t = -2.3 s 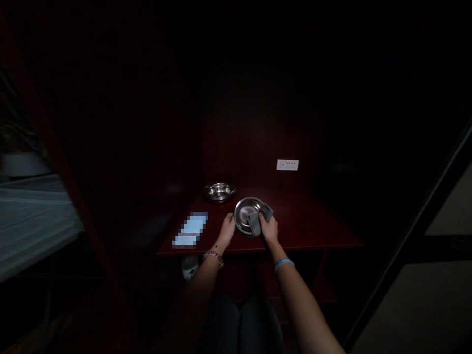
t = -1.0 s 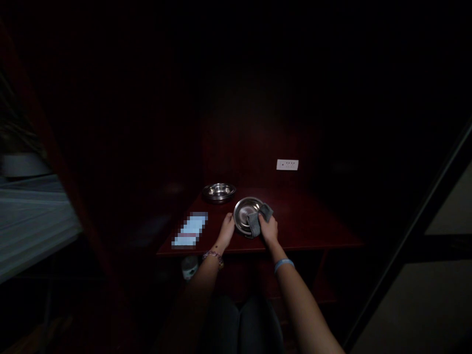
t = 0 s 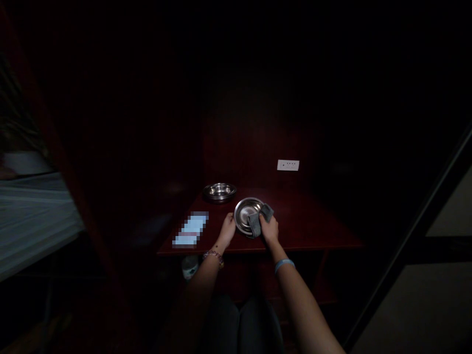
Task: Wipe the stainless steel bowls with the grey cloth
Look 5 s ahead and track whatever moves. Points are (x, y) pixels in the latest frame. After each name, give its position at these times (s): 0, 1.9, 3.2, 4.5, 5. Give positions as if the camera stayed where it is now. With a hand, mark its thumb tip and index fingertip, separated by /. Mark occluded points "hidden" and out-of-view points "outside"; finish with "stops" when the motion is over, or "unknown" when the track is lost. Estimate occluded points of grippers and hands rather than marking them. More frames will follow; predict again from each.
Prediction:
left hand: (238, 215)/(238, 216) (238, 214)/(238, 216) (238, 212)/(242, 210) (250, 221)/(247, 213) (251, 222)/(248, 211)

